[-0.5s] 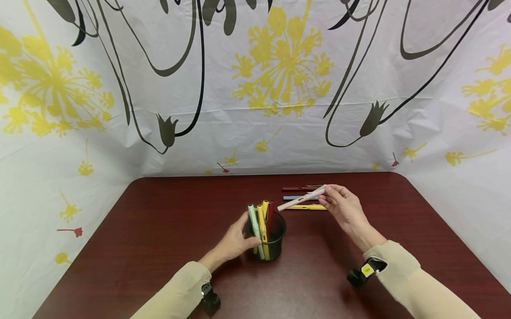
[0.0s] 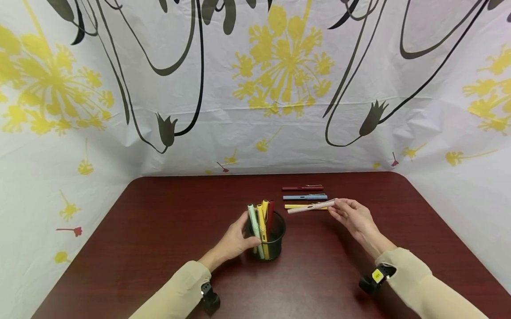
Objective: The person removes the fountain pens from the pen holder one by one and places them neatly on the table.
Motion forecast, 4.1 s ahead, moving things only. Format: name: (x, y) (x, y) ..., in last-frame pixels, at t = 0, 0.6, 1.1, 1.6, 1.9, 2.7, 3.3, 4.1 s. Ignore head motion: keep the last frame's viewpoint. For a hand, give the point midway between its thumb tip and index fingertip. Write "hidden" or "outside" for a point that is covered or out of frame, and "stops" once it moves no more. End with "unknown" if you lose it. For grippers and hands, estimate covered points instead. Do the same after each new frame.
pale pink fountain pen: (311, 206) (309, 216) stops
right hand: (342, 200) (338, 210) (337, 214) (337, 218) stops

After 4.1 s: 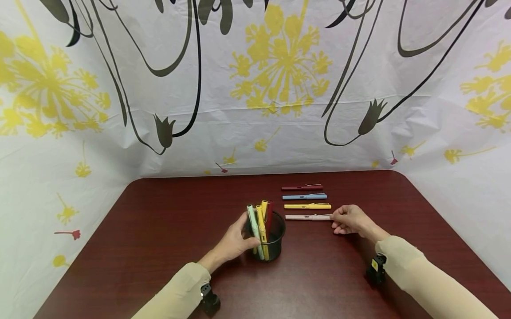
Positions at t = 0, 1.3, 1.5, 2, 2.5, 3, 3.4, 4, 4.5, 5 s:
right hand: (336, 218) (335, 215) (335, 215) (337, 207) (304, 203) (280, 202) (274, 203) (276, 205) (281, 207) (289, 200)

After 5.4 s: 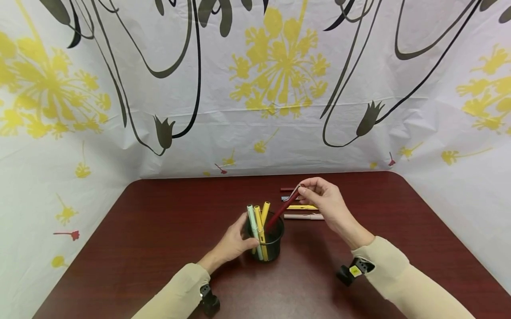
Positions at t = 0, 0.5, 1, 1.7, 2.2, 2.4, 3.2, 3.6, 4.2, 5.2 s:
dark red fountain pen: (283, 208) (308, 201) (314, 216) (310, 226) (309, 229) (310, 230) (309, 230) (310, 229) stops
right hand: (304, 188) (338, 190) (345, 212) (338, 221) (337, 227) stops

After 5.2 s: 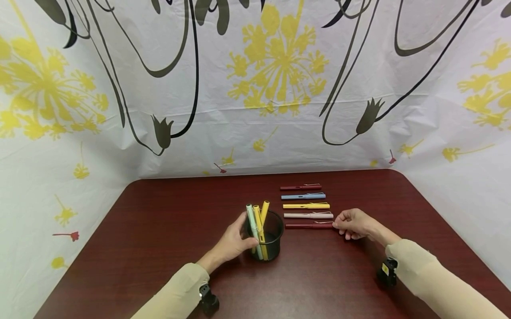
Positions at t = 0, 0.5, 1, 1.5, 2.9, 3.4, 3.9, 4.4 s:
right hand: (339, 225) (338, 224) (333, 212) (302, 206) (269, 205) (270, 205) (272, 205) (278, 202)

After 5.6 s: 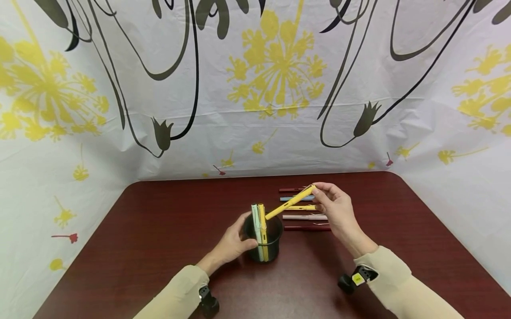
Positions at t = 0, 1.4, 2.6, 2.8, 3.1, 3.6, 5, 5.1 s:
yellow fountain pen: (290, 203) (312, 231) (312, 241) stops
right hand: (318, 187) (340, 222) (341, 241) (340, 242) (340, 242) (340, 242) (308, 211) (300, 208)

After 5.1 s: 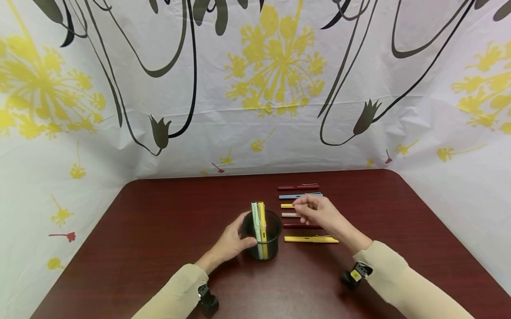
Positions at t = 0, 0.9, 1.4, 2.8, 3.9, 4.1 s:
yellow fountain pen: (263, 229) (263, 229) (264, 231) (273, 225) (315, 207) (322, 206)
right hand: (299, 207) (264, 204) (266, 205) (286, 202) (347, 197) (353, 199)

